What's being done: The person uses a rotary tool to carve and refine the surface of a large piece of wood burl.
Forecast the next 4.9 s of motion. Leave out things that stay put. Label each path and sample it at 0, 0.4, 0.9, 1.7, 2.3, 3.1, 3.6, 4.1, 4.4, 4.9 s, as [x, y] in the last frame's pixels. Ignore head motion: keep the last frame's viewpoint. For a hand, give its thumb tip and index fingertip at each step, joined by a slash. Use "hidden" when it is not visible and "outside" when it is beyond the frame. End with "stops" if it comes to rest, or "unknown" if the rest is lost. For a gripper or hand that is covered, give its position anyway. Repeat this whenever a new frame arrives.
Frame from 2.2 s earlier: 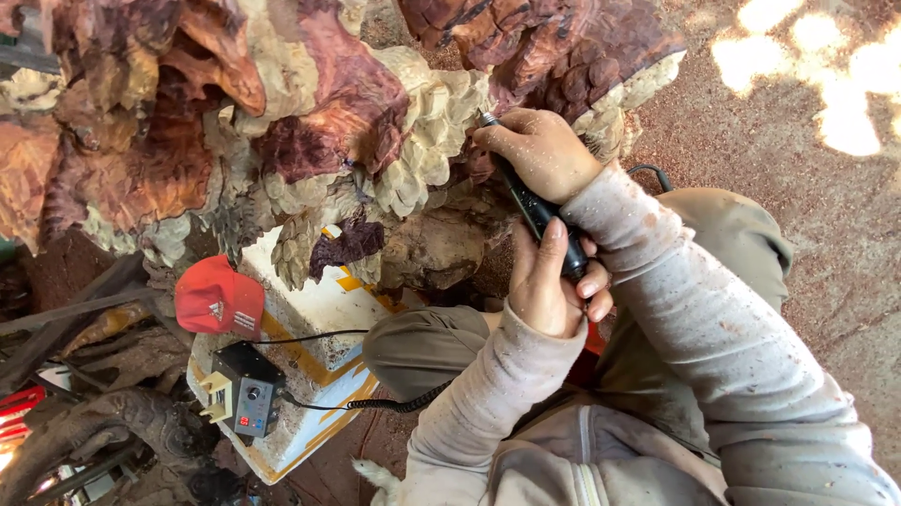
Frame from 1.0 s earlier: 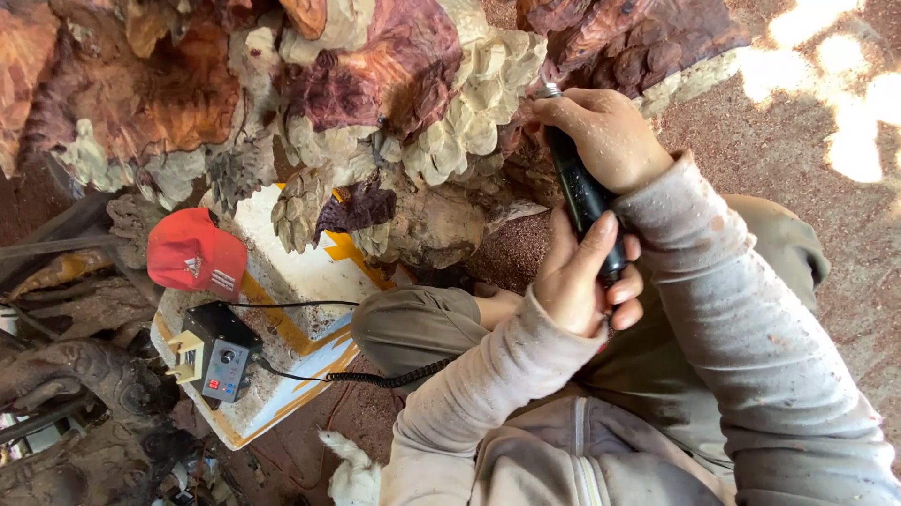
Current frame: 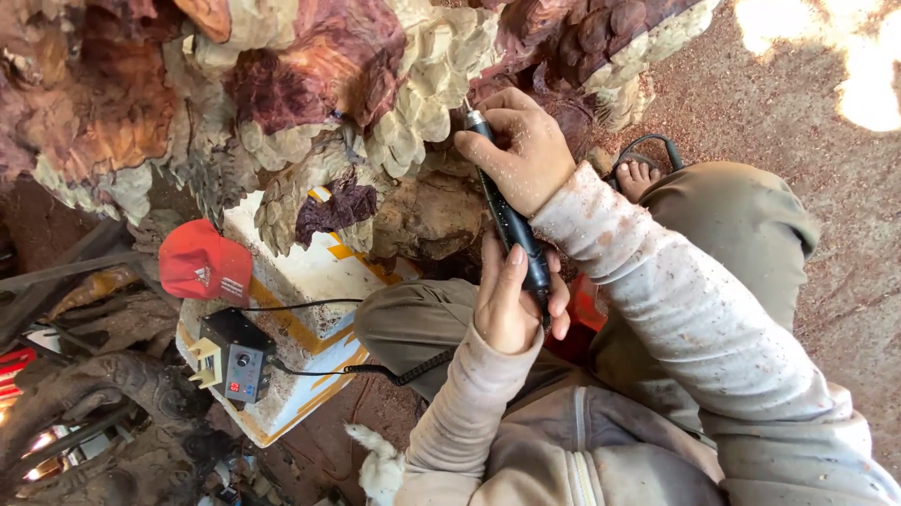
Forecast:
black rotary carving tool: [507, 211] [522, 209] [523, 216] [479, 229] [468, 227] [466, 221] [480, 220] [482, 233] [479, 228] [472, 231]
left hand: [516, 254]/[516, 213] [532, 247]/[541, 216] [543, 260]/[544, 232] [478, 265]/[478, 229] [467, 270]/[480, 243] [462, 265]/[482, 241] [481, 259]/[520, 253] [485, 272]/[496, 246] [480, 263]/[488, 238] [471, 267]/[488, 245]
right hand: [462, 140]/[479, 152] [464, 130]/[467, 146] [476, 152]/[481, 164] [439, 164]/[459, 169] [432, 163]/[462, 179] [430, 161]/[456, 173] [428, 147]/[456, 164] [449, 177]/[472, 183] [444, 177]/[466, 179] [437, 181]/[455, 173]

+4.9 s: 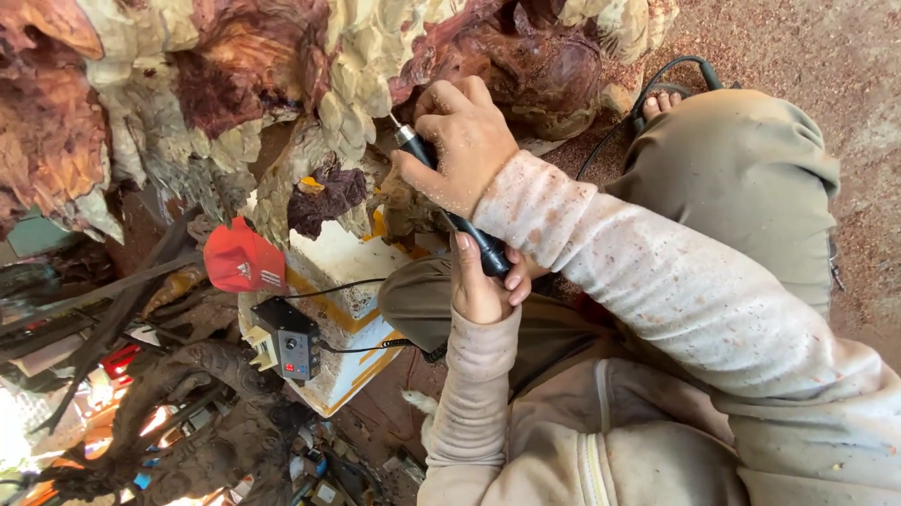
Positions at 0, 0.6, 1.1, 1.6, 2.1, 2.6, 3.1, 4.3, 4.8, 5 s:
black rotary carving tool: [450, 202] [453, 193] [461, 191] [461, 189] [465, 189] [459, 195] [460, 194] [463, 198] [454, 198] [455, 202]
left hand: [456, 239]/[475, 215] [451, 232]/[487, 211] [474, 229]/[488, 207] [481, 223]/[468, 193] [480, 224]/[469, 188] [473, 228]/[468, 189] [473, 229]/[463, 191] [482, 231]/[459, 197] [468, 231]/[454, 195] [468, 237]/[454, 199]
right hand: [399, 155]/[422, 144] [400, 143]/[419, 157] [400, 145]/[410, 161] [400, 144]/[416, 159] [410, 148]/[421, 155] [399, 153]/[409, 162] [403, 153]/[413, 160] [406, 158]/[418, 165] [394, 159]/[405, 159] [396, 163]/[406, 164]

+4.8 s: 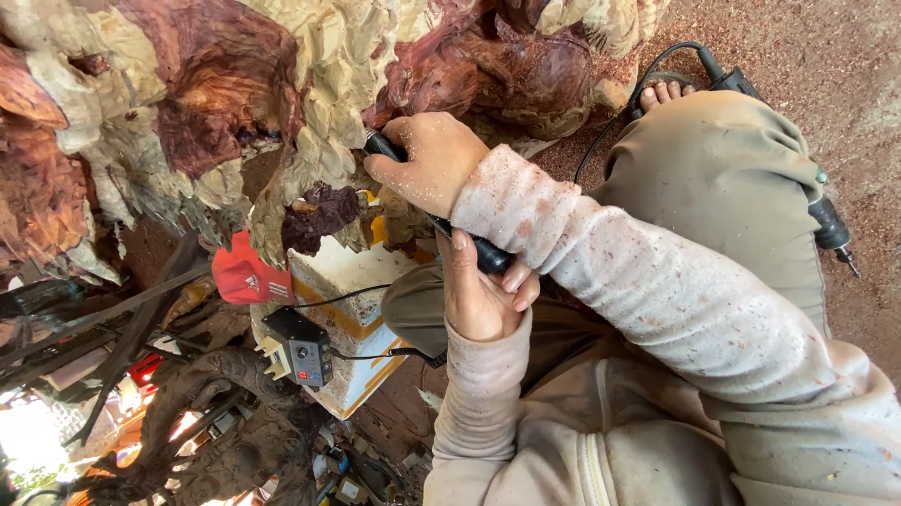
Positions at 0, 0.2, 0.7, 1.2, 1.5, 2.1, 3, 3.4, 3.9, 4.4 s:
black rotary carving tool: [436, 201] [438, 205] [453, 206] [462, 220] [480, 235] [518, 242] [569, 251] [538, 261] [502, 271] [467, 148]
left hand: [450, 233]/[437, 198] [451, 238]/[437, 202] [470, 243]/[456, 209] [485, 248]/[469, 221] [505, 285]/[526, 314] [340, 505]/[291, 493] [459, 423]/[418, 421] [519, 364]/[471, 343] [556, 315]/[489, 274] [480, 177]/[428, 143]
right hand: [374, 166]/[387, 166] [376, 170]/[388, 171] [395, 170]/[406, 169] [397, 188]/[420, 187] [462, 207]/[468, 205] [407, 299]/[404, 293] [446, 240]/[452, 254] [510, 241]/[508, 228] [448, 237]/[472, 229] [429, 130]/[465, 98]

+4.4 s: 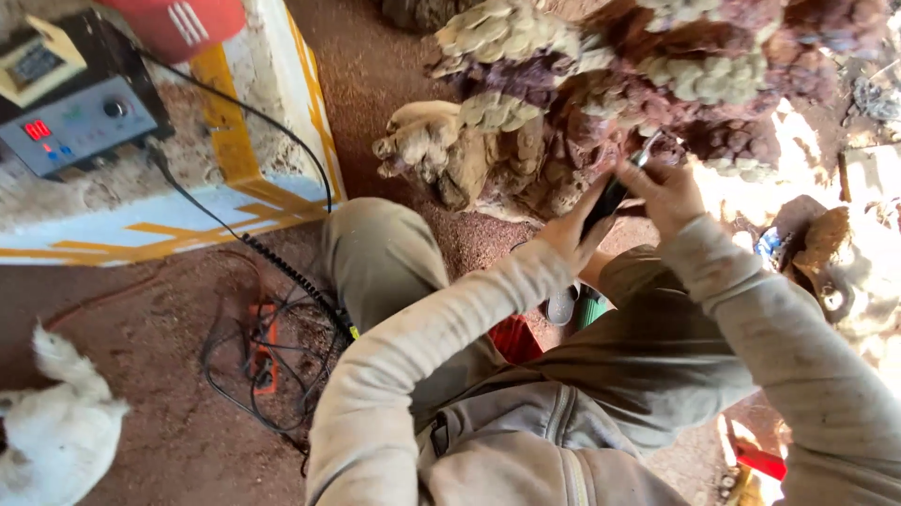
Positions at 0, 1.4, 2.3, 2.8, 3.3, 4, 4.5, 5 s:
black rotary carving tool: [611, 197] [606, 142] [613, 138] [621, 144] [612, 151] stops
left hand: [623, 220]/[619, 172] [606, 173]/[606, 126] [609, 172]/[603, 129] [619, 181]/[611, 132] [611, 184]/[605, 138] [610, 181]/[603, 136] [611, 180]/[607, 134] [605, 177]/[601, 128]
right hand: [603, 163]/[613, 174] [623, 113]/[618, 108] [626, 110]/[622, 110] [628, 120]/[630, 118] [622, 122]/[628, 119] [624, 121]/[624, 127] stops

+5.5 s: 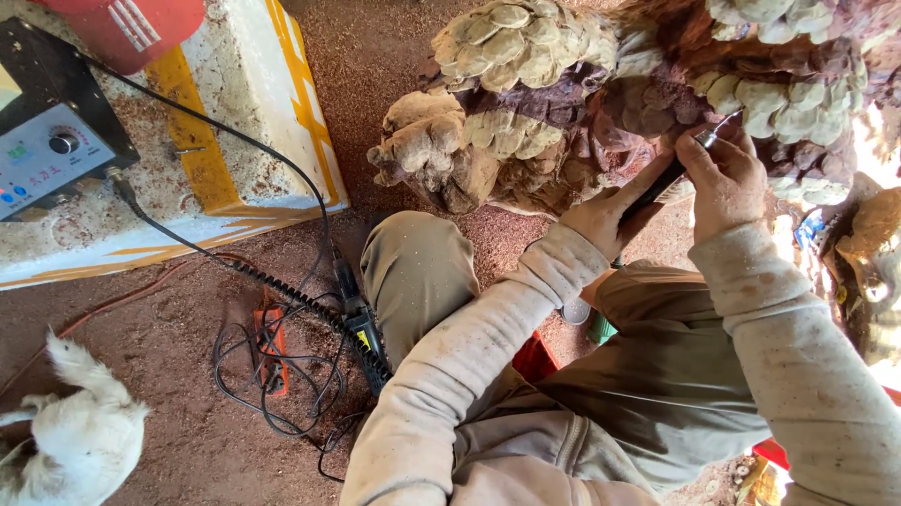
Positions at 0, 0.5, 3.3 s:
black rotary carving tool: [664, 179] [645, 184] [622, 147]
left hand: [653, 213]/[661, 160] [616, 222]/[628, 167] [615, 211]/[620, 146]
right hand: [687, 145]/[684, 144] [669, 139]/[669, 124] [680, 35]/[676, 44]

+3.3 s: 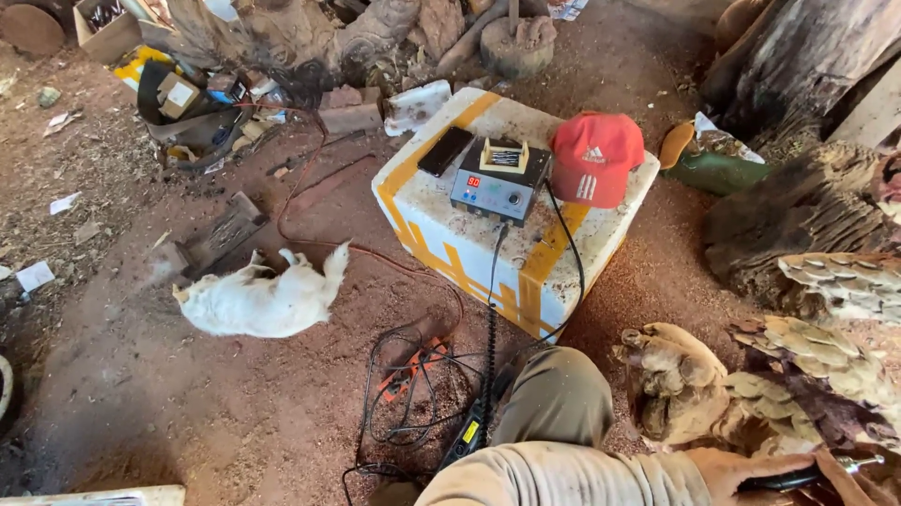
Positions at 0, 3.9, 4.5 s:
black rotary carving tool: [788, 478] [806, 485] [808, 501]
left hand: [774, 504]/[807, 460] outside/[825, 478] [777, 503]/[833, 497]
right hand: [877, 449]/[868, 454] [845, 487]/[822, 493] [864, 504]/outside

